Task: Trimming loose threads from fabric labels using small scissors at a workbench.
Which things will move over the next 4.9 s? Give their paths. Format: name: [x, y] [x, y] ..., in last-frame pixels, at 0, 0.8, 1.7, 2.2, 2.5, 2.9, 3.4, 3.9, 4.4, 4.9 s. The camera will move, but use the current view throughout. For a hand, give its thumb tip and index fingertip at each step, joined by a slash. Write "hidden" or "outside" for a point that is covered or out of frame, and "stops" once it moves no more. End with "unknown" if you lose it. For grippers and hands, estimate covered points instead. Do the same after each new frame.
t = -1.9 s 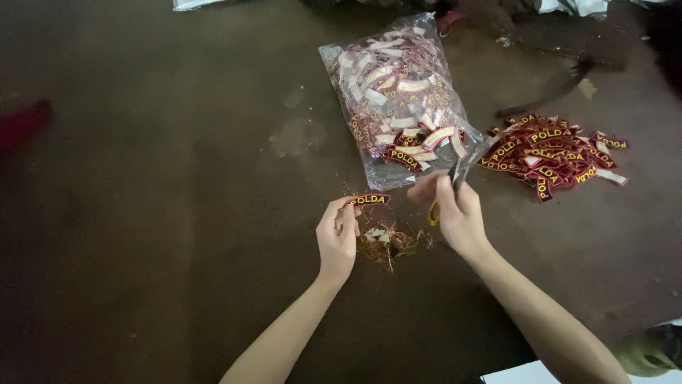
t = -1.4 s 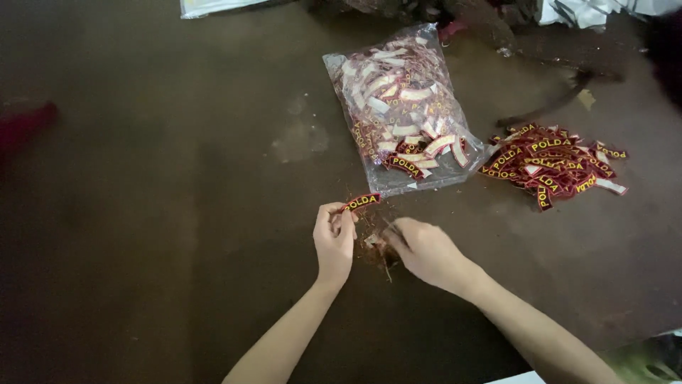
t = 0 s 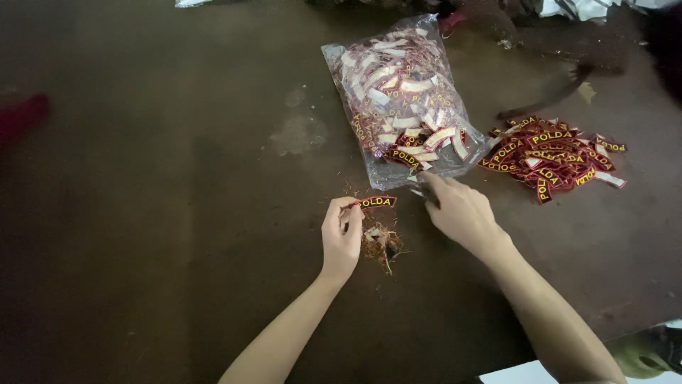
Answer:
small metal thread snips: [428, 194] [423, 200] [394, 220] [396, 218] [394, 220] stops
left hand: [356, 208]/[361, 206] [357, 209]/[363, 211] [364, 211]/[369, 211] stops
right hand: [428, 203]/[423, 177] [428, 215]/[428, 188] [386, 225]/[397, 216] [388, 221]/[393, 215] [385, 225]/[391, 213] [385, 227]/[392, 218] stops

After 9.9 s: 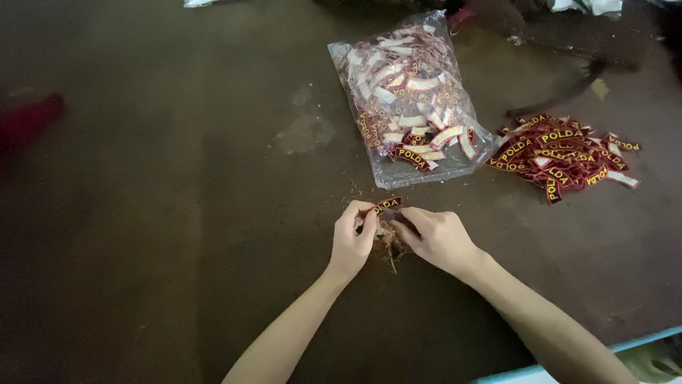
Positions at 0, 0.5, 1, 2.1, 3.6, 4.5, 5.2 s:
right hand: [397, 224]/[401, 218] [397, 222]/[405, 207] [393, 222]/[398, 211] [391, 220]/[398, 203] [389, 219]/[395, 209] [401, 218]/[406, 202] [394, 218]/[400, 199]

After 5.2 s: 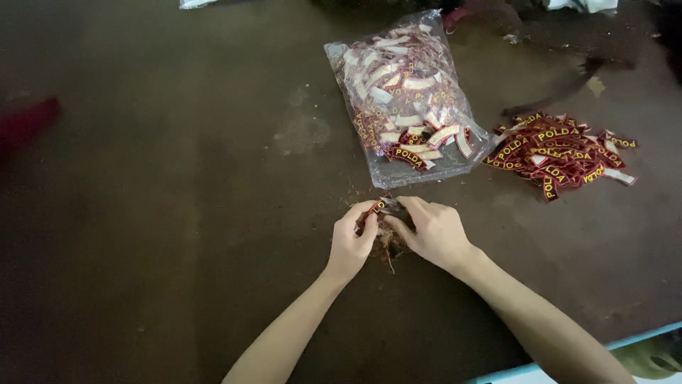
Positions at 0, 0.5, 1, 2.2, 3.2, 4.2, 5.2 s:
right hand: [391, 218]/[397, 199] [395, 212]/[401, 198] [396, 219]/[399, 209] [400, 217]/[405, 212] [402, 212]/[398, 206] [395, 216]/[399, 211] [394, 221]/[393, 210]

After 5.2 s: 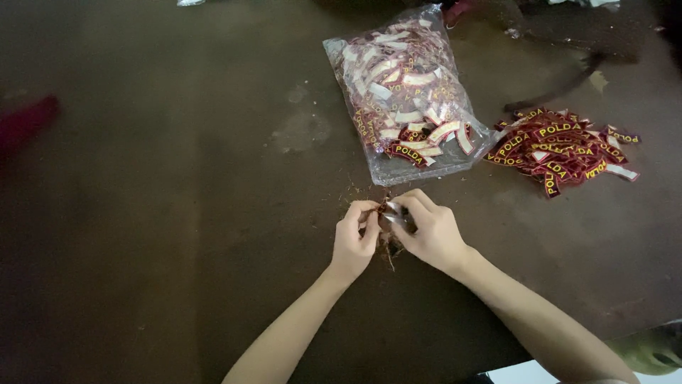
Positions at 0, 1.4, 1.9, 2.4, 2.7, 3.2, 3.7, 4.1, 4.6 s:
small metal thread snips: [399, 215] [412, 209] [401, 223] [400, 224] [426, 202] [399, 221] [411, 203] [411, 200] [402, 216]
right hand: [395, 218]/[393, 207] [397, 210]/[393, 207] [397, 223]/[397, 214] [394, 223]/[389, 212] [403, 206]/[398, 205] [393, 218]/[389, 206] [407, 203]/[410, 192] [405, 208]/[413, 191] [397, 219]/[396, 203]

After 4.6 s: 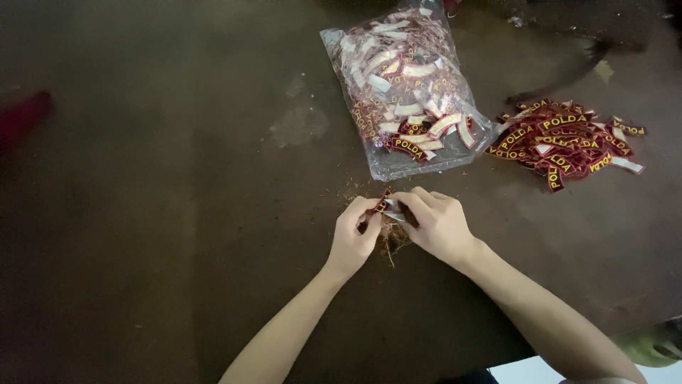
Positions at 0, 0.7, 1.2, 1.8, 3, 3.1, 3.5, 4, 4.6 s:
small metal thread snips: [402, 212] [396, 231] [409, 215] [391, 223] [398, 212] stops
right hand: [397, 215]/[395, 199] [392, 224]/[392, 220] [404, 217]/[395, 202] [395, 221]/[388, 210] [392, 221]/[396, 203] [392, 220]/[396, 208] stops

